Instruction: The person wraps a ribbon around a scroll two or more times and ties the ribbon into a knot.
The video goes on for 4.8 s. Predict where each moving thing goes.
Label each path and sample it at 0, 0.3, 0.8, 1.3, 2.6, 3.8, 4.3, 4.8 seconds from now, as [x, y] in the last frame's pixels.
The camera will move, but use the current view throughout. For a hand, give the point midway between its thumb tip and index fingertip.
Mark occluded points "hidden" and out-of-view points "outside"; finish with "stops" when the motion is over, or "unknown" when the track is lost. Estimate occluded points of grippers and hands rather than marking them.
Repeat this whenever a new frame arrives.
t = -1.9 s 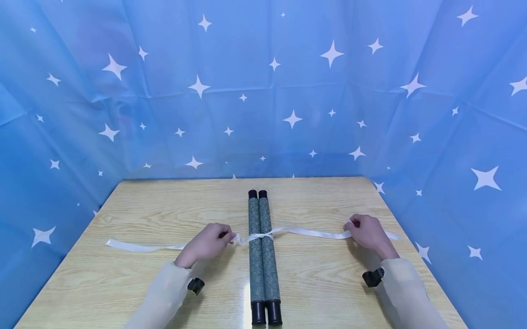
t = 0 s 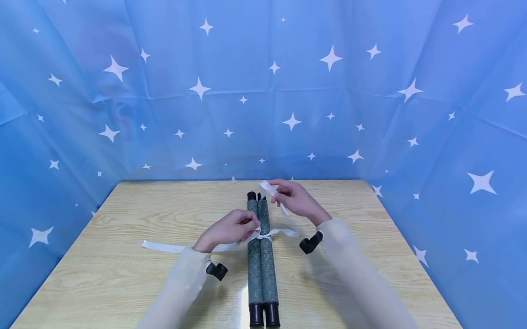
left hand: [264, 228] [265, 225] [263, 225] [263, 221] [259, 223] [261, 218] [249, 216] [240, 220]
right hand: [276, 187] [266, 194] [270, 213] [273, 219] [270, 227] [276, 225] stops

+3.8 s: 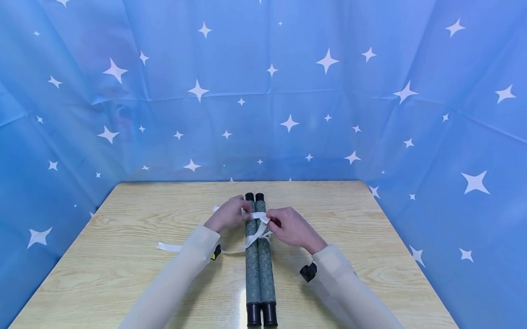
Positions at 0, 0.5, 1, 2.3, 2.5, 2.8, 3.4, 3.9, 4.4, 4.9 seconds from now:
left hand: [259, 218] [247, 217] [238, 220] [269, 249] [268, 265] [256, 257] [268, 220] [261, 216] [255, 212] [254, 213]
right hand: [274, 225] [275, 224] [275, 224] [274, 224] [274, 225] [273, 225] [269, 228] [265, 227] [263, 275] [275, 283]

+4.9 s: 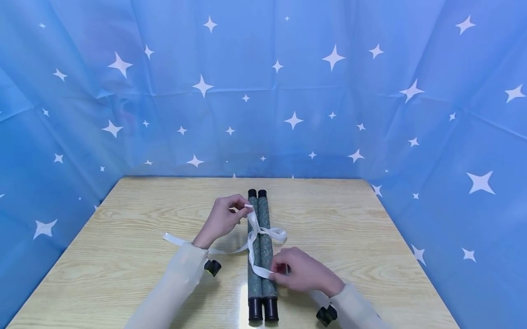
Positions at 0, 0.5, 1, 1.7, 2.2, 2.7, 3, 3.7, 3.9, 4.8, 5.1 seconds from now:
white ribbon: [257, 230] [256, 233] [256, 235] [257, 234] [256, 234] [257, 234] [257, 234] [264, 239] [265, 240] [267, 232] [266, 232]
left hand: [258, 209] [255, 209] [252, 209] [248, 209] [237, 219] [237, 217] [253, 219] [273, 237] [274, 241] [269, 230] [269, 227]
right hand: [278, 279] [312, 273] [333, 269] [354, 271] [356, 271] [341, 246] [322, 232] [279, 222] [272, 221] stops

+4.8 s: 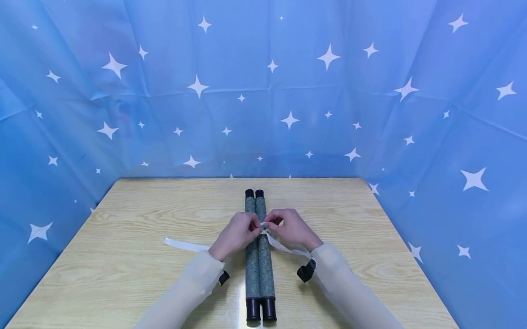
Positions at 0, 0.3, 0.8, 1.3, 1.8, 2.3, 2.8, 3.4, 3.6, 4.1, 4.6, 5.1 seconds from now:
left hand: [267, 230] [266, 227] [267, 224] [266, 224] [258, 219] [263, 217] [250, 223] [243, 227] [243, 227] [241, 231] stops
right hand: [271, 225] [268, 225] [268, 225] [269, 228] [273, 226] [273, 231] [280, 224] [298, 220] [303, 220] [310, 224] [312, 228] [312, 230]

